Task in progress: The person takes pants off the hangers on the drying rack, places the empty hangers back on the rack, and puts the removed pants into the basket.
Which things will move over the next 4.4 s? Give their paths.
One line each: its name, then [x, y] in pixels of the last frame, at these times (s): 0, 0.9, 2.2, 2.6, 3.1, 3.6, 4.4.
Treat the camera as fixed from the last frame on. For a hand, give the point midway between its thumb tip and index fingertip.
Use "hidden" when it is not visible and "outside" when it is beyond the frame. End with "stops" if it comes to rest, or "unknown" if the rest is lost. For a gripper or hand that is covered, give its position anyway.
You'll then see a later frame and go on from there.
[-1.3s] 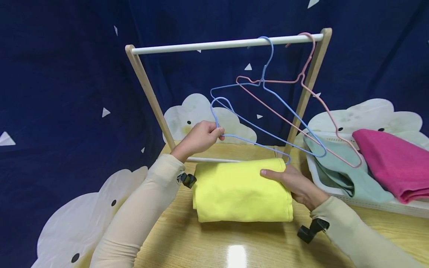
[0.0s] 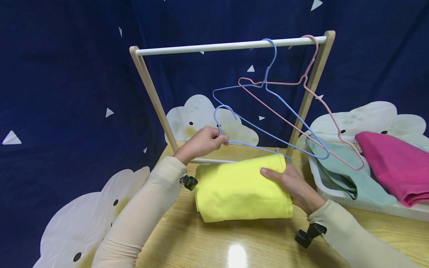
light blue wire hanger: [227, 149] [230, 148] [230, 149] [227, 149] [222, 149] [214, 149] hidden
left hand: [228, 141] [231, 141] [231, 143] [227, 143] [221, 143] [216, 141] unknown

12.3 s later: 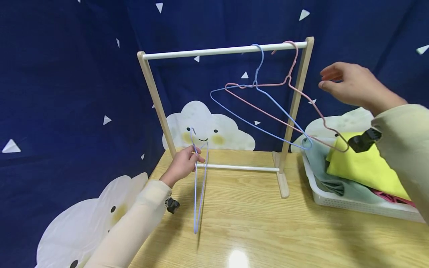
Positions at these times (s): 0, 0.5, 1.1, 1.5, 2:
light blue wire hanger: [200, 175] [206, 174] [205, 170] [211, 163] hidden
left hand: [201, 154] [204, 155] [203, 149] [208, 142] unknown
right hand: [323, 79] [312, 73] [301, 74] [300, 75] unknown

